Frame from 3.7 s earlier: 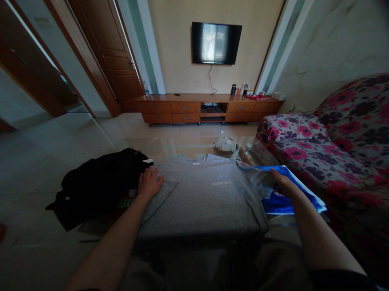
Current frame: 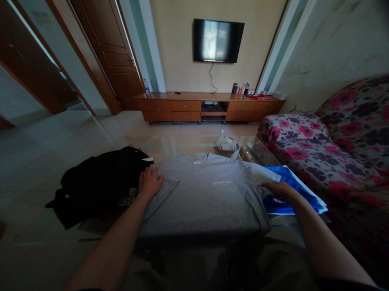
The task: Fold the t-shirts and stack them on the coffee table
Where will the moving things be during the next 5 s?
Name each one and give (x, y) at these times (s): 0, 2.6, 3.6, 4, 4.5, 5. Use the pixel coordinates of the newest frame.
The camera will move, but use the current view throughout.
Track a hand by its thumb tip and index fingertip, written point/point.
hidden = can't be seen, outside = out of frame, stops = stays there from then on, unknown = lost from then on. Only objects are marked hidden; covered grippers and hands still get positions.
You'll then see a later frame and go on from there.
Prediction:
left hand: (161, 175)/(157, 169) (161, 176)/(157, 169) (161, 176)/(157, 169) (161, 176)/(157, 169) (161, 176)/(157, 169) (185, 175)/(186, 172)
right hand: (262, 183)/(268, 185) (270, 176)/(276, 174) (234, 190)/(232, 184) (235, 185)/(234, 185) (235, 186)/(230, 182) (236, 165)/(236, 167)

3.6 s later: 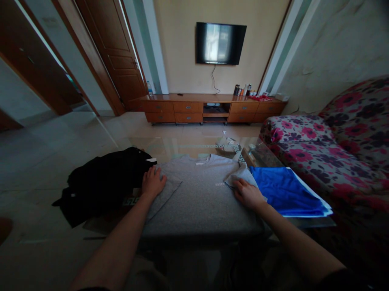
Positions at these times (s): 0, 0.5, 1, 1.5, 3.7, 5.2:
left hand: (164, 176)/(160, 169) (164, 176)/(160, 169) (164, 176)/(160, 169) (188, 176)/(189, 173) (231, 187)/(232, 190) (231, 188)/(226, 186)
right hand: (237, 192)/(235, 186) (238, 187)/(237, 186) (238, 187)/(233, 183) (239, 167)/(238, 168) (239, 160)/(238, 157) (244, 164)/(241, 164)

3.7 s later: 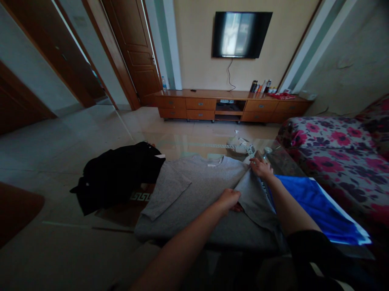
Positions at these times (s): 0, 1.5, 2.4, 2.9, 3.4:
left hand: (242, 195)/(243, 197) (242, 196)/(236, 192) (236, 212)/(231, 195) (227, 202)/(225, 188) (227, 203)/(224, 187)
right hand: (253, 164)/(252, 161) (259, 170)/(255, 169) (276, 217)/(266, 203) (279, 221)/(270, 216) (274, 218)/(277, 222)

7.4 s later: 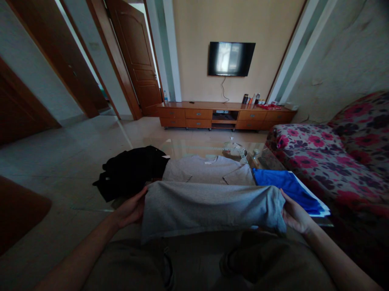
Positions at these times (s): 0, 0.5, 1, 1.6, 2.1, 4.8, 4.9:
gray t-shirt: (211, 196) (209, 198) (210, 187) (211, 189) (210, 190) hidden hidden
left hand: (149, 190)/(159, 191) (155, 204)/(157, 190) (151, 201)/(160, 184) (153, 195)/(156, 193) (155, 202)/(162, 200) unknown
right hand: (280, 193)/(265, 195) (268, 211)/(262, 198) (280, 203)/(272, 188) (276, 195)/(272, 190) (268, 199)/(273, 198) unknown

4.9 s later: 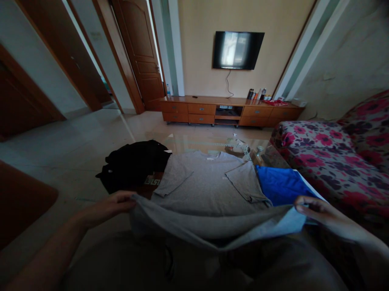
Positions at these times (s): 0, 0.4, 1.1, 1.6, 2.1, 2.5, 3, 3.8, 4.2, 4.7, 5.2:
gray t-shirt: hidden (211, 191) (210, 187) (211, 186) (211, 186) (210, 186) (211, 186) (210, 183) (209, 176) stops

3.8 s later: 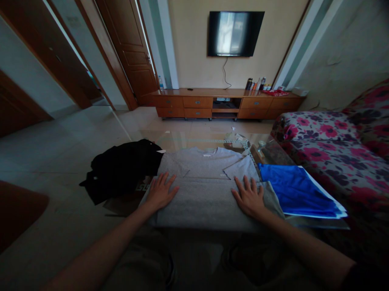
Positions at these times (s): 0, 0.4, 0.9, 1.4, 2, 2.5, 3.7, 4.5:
gray t-shirt: (208, 188) (207, 180) stops
left hand: (176, 188)/(175, 177) (175, 175)/(175, 167) (191, 206)/(194, 186) (189, 211)/(193, 189) (179, 205)/(185, 191) (178, 199)/(182, 195) (207, 203)/(208, 185) (168, 198)/(168, 182)
right hand: (234, 192)/(237, 179) (233, 180)/(236, 170) (221, 200)/(220, 183) (219, 204)/(216, 187) (227, 202)/(223, 188) (227, 201)/(222, 193) (207, 198)/(205, 185) (243, 200)/(239, 185)

